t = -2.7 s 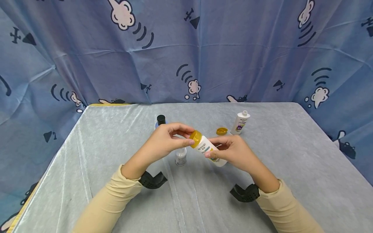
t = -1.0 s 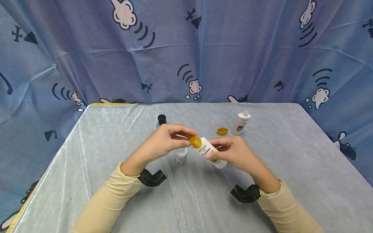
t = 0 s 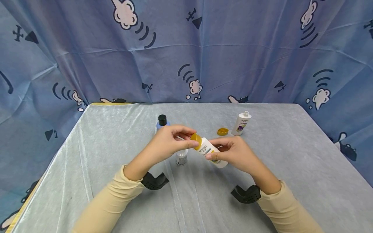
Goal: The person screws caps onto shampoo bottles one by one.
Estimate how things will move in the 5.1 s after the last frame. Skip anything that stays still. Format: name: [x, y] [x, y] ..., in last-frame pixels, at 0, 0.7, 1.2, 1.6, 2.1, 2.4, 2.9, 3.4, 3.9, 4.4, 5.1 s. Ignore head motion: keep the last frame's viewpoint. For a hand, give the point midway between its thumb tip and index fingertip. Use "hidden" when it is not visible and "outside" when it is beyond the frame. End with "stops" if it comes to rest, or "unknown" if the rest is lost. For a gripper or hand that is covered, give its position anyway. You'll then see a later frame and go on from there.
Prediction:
white shampoo bottle with teal label: [212, 153] [211, 153] [211, 155] [211, 155] [212, 153] [211, 155] [211, 160] [212, 149] [210, 147] [210, 149] [212, 151]
gold oval bottle cap: [196, 141] [197, 142] [197, 143] [197, 143] [198, 138] [198, 139] [199, 144] [200, 132] stops

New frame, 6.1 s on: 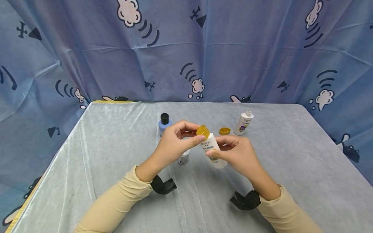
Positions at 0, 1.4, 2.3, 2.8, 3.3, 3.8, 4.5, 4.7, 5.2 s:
white shampoo bottle with teal label: [213, 151] [213, 151] [212, 155] [212, 156] [211, 155] [213, 151] [211, 137] [208, 130] [201, 121]
gold oval bottle cap: [203, 133] [204, 131] [205, 134] [205, 135] [205, 134] [205, 130] [202, 119] [200, 112] [199, 104]
left hand: [209, 134] [209, 132] [209, 134] [209, 134] [209, 133] [210, 133] [208, 125] [206, 119] [203, 108]
right hand: [213, 148] [214, 147] [214, 149] [214, 150] [213, 150] [214, 145] [211, 133] [208, 127] [203, 115]

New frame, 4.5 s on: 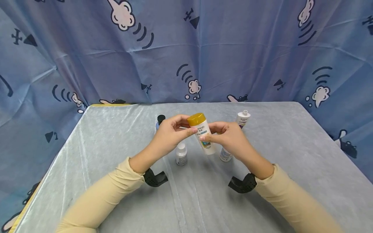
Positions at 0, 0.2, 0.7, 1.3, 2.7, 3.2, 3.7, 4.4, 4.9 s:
white shampoo bottle with teal label: [205, 137] [202, 130] [195, 121] [194, 119] [198, 127] stops
gold oval bottle cap: [197, 119] [195, 113] [194, 104] [196, 104] [198, 114] stops
left hand: [203, 126] [202, 119] [198, 108] [200, 108] [202, 115] [212, 115] [231, 126] [235, 128] [233, 129]
right hand: [206, 133] [204, 127] [199, 115] [201, 110] [206, 116] [212, 112] [229, 109] [257, 111] [256, 118]

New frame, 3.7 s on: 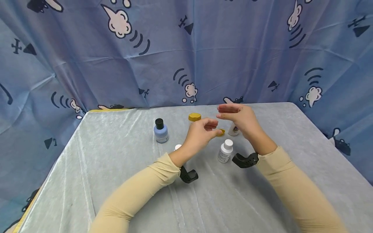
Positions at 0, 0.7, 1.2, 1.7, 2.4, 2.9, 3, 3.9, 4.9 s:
white shampoo bottle with purple label: [235, 128] [235, 128] [235, 128] [235, 128] [237, 122] [237, 123] [236, 123] [240, 120] [233, 118]
gold oval bottle cap: [221, 133] [221, 133] [221, 133] [221, 133] [220, 132] [221, 133] [221, 133] [221, 124] [207, 112]
left hand: [227, 127] [231, 129] [229, 130] [228, 129] [228, 131] [229, 133] [229, 134] [228, 123] [214, 111]
right hand: [224, 110] [251, 112] [251, 119] [246, 121] [243, 122] [243, 123] [243, 123] [245, 120] [235, 118]

